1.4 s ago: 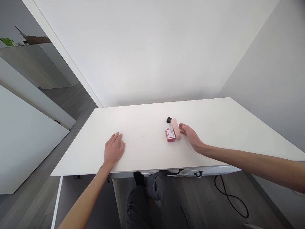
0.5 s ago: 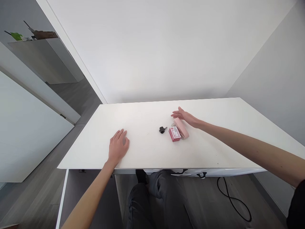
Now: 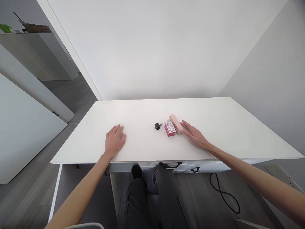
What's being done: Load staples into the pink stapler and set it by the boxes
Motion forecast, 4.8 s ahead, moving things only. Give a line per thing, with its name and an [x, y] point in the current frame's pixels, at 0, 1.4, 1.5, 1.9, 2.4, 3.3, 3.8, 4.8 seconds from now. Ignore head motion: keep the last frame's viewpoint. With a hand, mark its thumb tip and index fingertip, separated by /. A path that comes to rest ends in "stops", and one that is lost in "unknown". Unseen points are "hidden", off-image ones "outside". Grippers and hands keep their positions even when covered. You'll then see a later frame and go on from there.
pink stapler: [176, 123] [174, 124] [174, 124] [174, 124] [174, 124] [172, 124] [159, 128] [159, 128]
black-headed keys: [158, 126] [158, 126] [158, 126] [158, 126] [158, 126] [158, 126] [146, 127] [143, 129]
red and white staple box: [170, 128] [169, 127] [169, 127] [169, 127] [169, 127] [169, 127] [153, 130] [126, 125]
left hand: [123, 133]/[124, 128] [125, 135]/[126, 129] [125, 134]/[125, 129] [124, 134]/[126, 128] [124, 134]/[126, 128] [159, 129]/[160, 122] [146, 130]/[149, 123] [132, 131]/[123, 117]
right hand: [182, 131]/[181, 121] [177, 136]/[174, 126] [178, 136]/[174, 127] [177, 135]/[175, 127] [178, 136]/[175, 127] [174, 136]/[173, 126] [165, 140]/[163, 130] [167, 139]/[166, 129]

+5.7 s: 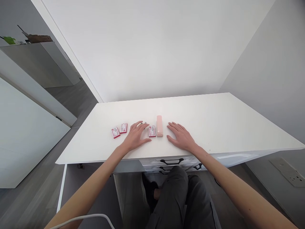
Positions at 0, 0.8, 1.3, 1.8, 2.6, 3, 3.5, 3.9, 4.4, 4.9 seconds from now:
pink stapler: [160, 126] [160, 126] [160, 126] [164, 128] [164, 128] [164, 127] [165, 131] [166, 133] [170, 133] [174, 132]
black-headed keys: [144, 124] [144, 124] [144, 124] [144, 124] [127, 120] stops
red and white staple box: [152, 131] [129, 125] [124, 125] stops
left hand: [151, 139]/[150, 126] [132, 129]/[127, 118] [143, 130]/[144, 123] [156, 136]/[161, 133] [142, 123]/[142, 116] [158, 132]/[161, 128] [163, 134]/[162, 134] [166, 138]/[161, 140] [170, 141]/[169, 140] [172, 141]/[169, 139]
right hand: [168, 136]/[167, 127] [168, 136]/[167, 127] [168, 136]/[166, 127] [172, 130]/[169, 125] [169, 133]/[168, 128] [171, 134]/[168, 128] [169, 136]/[168, 128] [166, 138]/[167, 133] [170, 134]/[169, 131] [174, 131]/[172, 123]

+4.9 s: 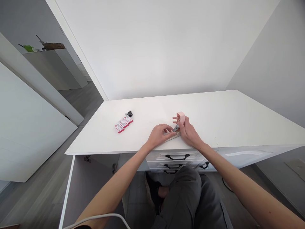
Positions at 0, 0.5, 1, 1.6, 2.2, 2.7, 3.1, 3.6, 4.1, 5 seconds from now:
pink stapler: [179, 125] [179, 125] [177, 126] [176, 126] [176, 126] [176, 126] [176, 125] [173, 125] [171, 124] [176, 127]
left hand: [177, 133]/[174, 132] [176, 133]/[175, 132] [174, 132]/[174, 133] [174, 131]/[173, 133] [176, 132]/[173, 133] [173, 130]/[172, 131] [174, 131]/[173, 130] [154, 117]/[156, 119] [158, 121]/[159, 125] [131, 123]/[126, 116]
right hand: [179, 122]/[176, 116] [178, 124]/[175, 119] [176, 126]/[174, 120] [175, 127]/[174, 122] [175, 127]/[174, 122] [175, 127]/[175, 122] [175, 126]/[176, 122] [174, 127]/[175, 122] [173, 128]/[172, 117] [162, 131]/[160, 132]

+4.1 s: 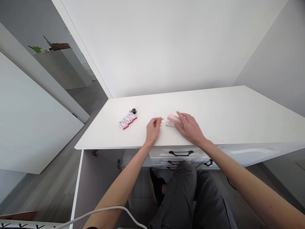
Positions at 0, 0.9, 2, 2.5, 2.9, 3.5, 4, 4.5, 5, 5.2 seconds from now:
red and white staple box: [132, 117] [132, 117] [148, 131] [150, 131] [152, 132] [148, 133] [153, 133] stops
left hand: [161, 117]/[162, 121] [135, 119]/[130, 113] [152, 135]/[148, 129] [153, 135]/[150, 128] [149, 128]/[145, 124] [145, 127]/[146, 124] [146, 127]/[146, 125] [148, 131]/[148, 126] [148, 132]/[151, 127] [149, 131]/[151, 127]
right hand: [176, 124]/[176, 113] [165, 127]/[163, 128] [160, 136]/[158, 135] [160, 136]/[156, 135] [161, 132]/[160, 132] [149, 132]/[148, 133] [151, 136]/[150, 131] [154, 137]/[153, 131] stops

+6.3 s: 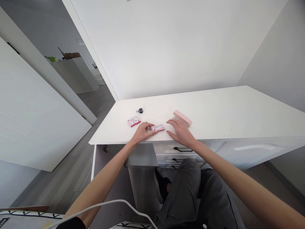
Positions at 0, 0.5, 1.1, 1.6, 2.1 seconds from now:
pink stapler: [182, 118] [182, 118] [161, 114] [143, 115] [142, 114]
red and white staple box: [158, 128] [138, 126] stops
left hand: [157, 132]/[155, 127] [138, 129]/[134, 126] [121, 122]/[120, 120] stops
right hand: [168, 131]/[165, 123] [183, 121]/[184, 117] [163, 115]/[164, 114] [144, 115]/[145, 115] [142, 117]/[145, 113]

